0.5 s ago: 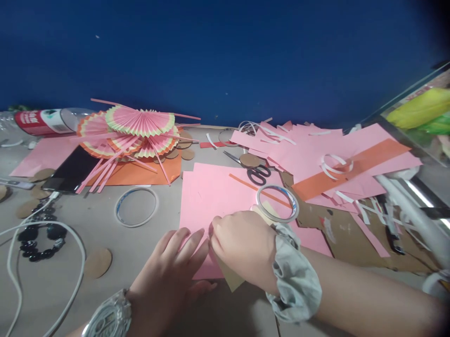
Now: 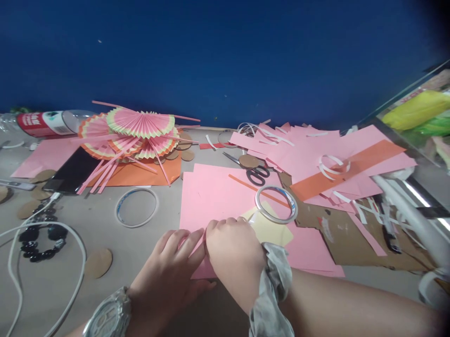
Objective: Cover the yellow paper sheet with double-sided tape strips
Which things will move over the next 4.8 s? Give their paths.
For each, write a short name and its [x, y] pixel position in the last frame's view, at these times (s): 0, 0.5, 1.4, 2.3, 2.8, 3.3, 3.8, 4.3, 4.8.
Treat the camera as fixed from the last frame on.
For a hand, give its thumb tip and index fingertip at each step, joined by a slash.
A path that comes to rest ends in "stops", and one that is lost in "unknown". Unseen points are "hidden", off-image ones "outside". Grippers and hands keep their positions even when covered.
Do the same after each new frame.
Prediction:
yellow paper sheet: [264, 234] [267, 233] [239, 253] [244, 247] [249, 243] [252, 243] [248, 248] [247, 248] [245, 244]
double-sided tape roll: [276, 204] [276, 204] [276, 204] [276, 204] [275, 202] [283, 200] stops
left hand: [211, 281]/[207, 240] [210, 273]/[208, 240] [209, 272]/[209, 241] [206, 267]/[207, 241] [209, 297]/[213, 233] [212, 290]/[214, 233] [211, 291]/[213, 241] [213, 290]/[212, 242] [218, 296]/[217, 238]

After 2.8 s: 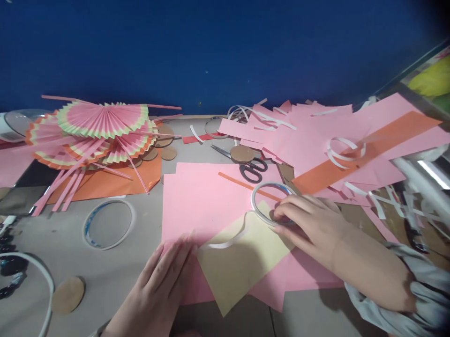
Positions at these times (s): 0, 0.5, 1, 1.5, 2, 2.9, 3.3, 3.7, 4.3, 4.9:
yellow paper sheet: [243, 257] [247, 258] [242, 265] [241, 266] [238, 260] [237, 261] [234, 269] [238, 265] [234, 264] [235, 263]
double-sided tape roll: [274, 203] [284, 201] [284, 200] [282, 201] [281, 201] [283, 201] [284, 201] [284, 202] [277, 200] [278, 201]
left hand: [199, 325]/[198, 252] [202, 317]/[200, 251] [202, 317]/[201, 257] [203, 317]/[201, 259] [208, 326]/[205, 254] [210, 319]/[204, 247] [216, 314]/[207, 246] [226, 315]/[224, 242] [227, 316]/[223, 239] [226, 327]/[224, 240]
right hand: [278, 223]/[280, 223] [292, 226]/[291, 218] [255, 229]/[252, 229] [247, 220]/[255, 224] [245, 224]/[259, 226] [247, 219]/[256, 226] [241, 231]/[255, 234] [241, 222]/[254, 228] stops

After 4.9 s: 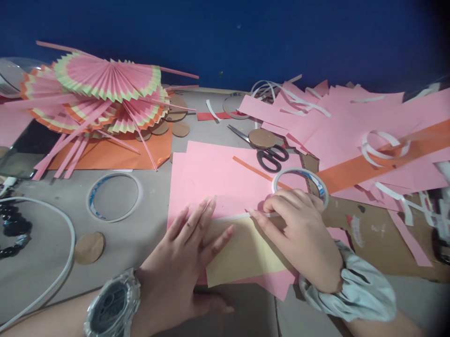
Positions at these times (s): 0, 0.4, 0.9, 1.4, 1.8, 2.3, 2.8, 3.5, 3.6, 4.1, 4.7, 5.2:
yellow paper sheet: [245, 250] [245, 251] [245, 251] [244, 251] [244, 250] [245, 251] [245, 251] [242, 255] [240, 257] [254, 254] [258, 250] [261, 250]
double-sided tape roll: [300, 192] [301, 193] [301, 193] [301, 192] [301, 192] [301, 192] [304, 193] [302, 195] [302, 195] [306, 194] stops
left hand: [231, 309]/[235, 227] [233, 313]/[220, 215] stops
right hand: [254, 213]/[269, 220] [254, 213]/[269, 220] [255, 213]/[270, 222] [253, 211]/[267, 219] [255, 211]/[268, 220] [254, 211]/[267, 220] [253, 210]/[268, 218] [251, 215]/[263, 222] [252, 216]/[263, 223] [273, 217]/[267, 226] [307, 208]/[285, 178] [333, 208]/[337, 165]

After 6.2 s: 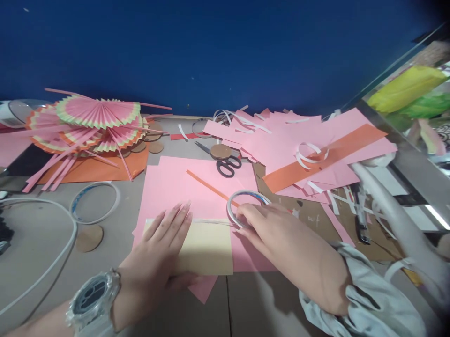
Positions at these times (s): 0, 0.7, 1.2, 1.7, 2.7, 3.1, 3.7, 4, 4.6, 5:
double-sided tape roll: [250, 211] [251, 225] [259, 218] [255, 218] [257, 214] [258, 215] [258, 215] [258, 215] [264, 215] [265, 220]
left hand: [197, 272]/[194, 216] [197, 270]/[192, 216] [198, 271]/[193, 215] [199, 272]/[193, 214] [197, 274]/[197, 218] [197, 272]/[198, 220] [198, 272]/[199, 220] [196, 272]/[199, 220] [225, 289]/[222, 220] [224, 287]/[222, 221]
right hand: [243, 229]/[242, 224] [236, 231]/[239, 223] [233, 226]/[233, 232] [224, 223]/[232, 232] [224, 220]/[229, 229] [224, 221]/[229, 229] [224, 223]/[227, 231] [225, 222]/[230, 231] [230, 223]/[233, 230] [239, 222]/[241, 237]

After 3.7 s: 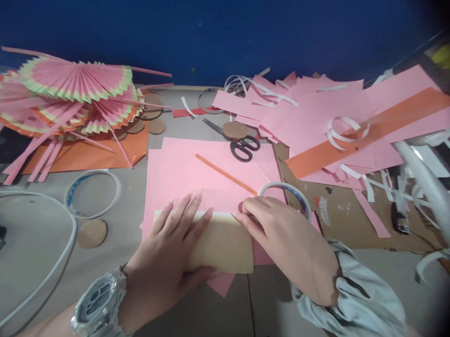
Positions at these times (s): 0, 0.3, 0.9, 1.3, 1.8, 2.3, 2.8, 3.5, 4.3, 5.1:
yellow paper sheet: [213, 243] [213, 243] [203, 243] stops
double-sided tape roll: [284, 205] [285, 206] [296, 206] [298, 212] [298, 211] [297, 211] [299, 211] [299, 211] [298, 211] [288, 206]
left hand: [215, 266]/[213, 212] [214, 267]/[213, 212] [246, 284]/[240, 211] stops
right hand: [242, 214]/[246, 222] [243, 213]/[249, 223] [250, 214]/[253, 222] [261, 214]/[264, 230] [260, 210]/[257, 205] [264, 212]/[258, 210] [260, 211]/[261, 212] [261, 211]/[262, 213] [260, 213]/[258, 211] [271, 197]/[255, 195]

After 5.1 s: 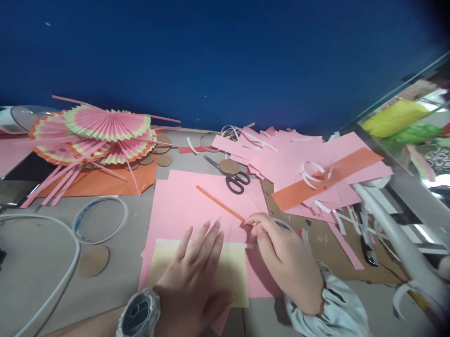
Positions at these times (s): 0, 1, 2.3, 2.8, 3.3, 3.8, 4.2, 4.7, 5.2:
yellow paper sheet: [200, 273] [212, 274] [207, 304] [212, 299] [214, 283] [219, 289] [217, 293] [217, 297] [219, 301]
double-sided tape roll: [274, 237] [274, 237] [244, 236] stops
black-handled scissors: [231, 176] [231, 176] [264, 224] [258, 242] [250, 267] [245, 273] stops
left hand: [225, 283]/[226, 237] [221, 281]/[227, 247] [223, 256]/[226, 262] [221, 243]/[224, 255] [216, 232]/[217, 249] [222, 248]/[215, 265] [224, 247]/[215, 266] [223, 245]/[217, 264] [224, 246]/[219, 262]
right hand: [261, 228]/[248, 226] [236, 244]/[239, 249] [269, 248]/[259, 232] unknown

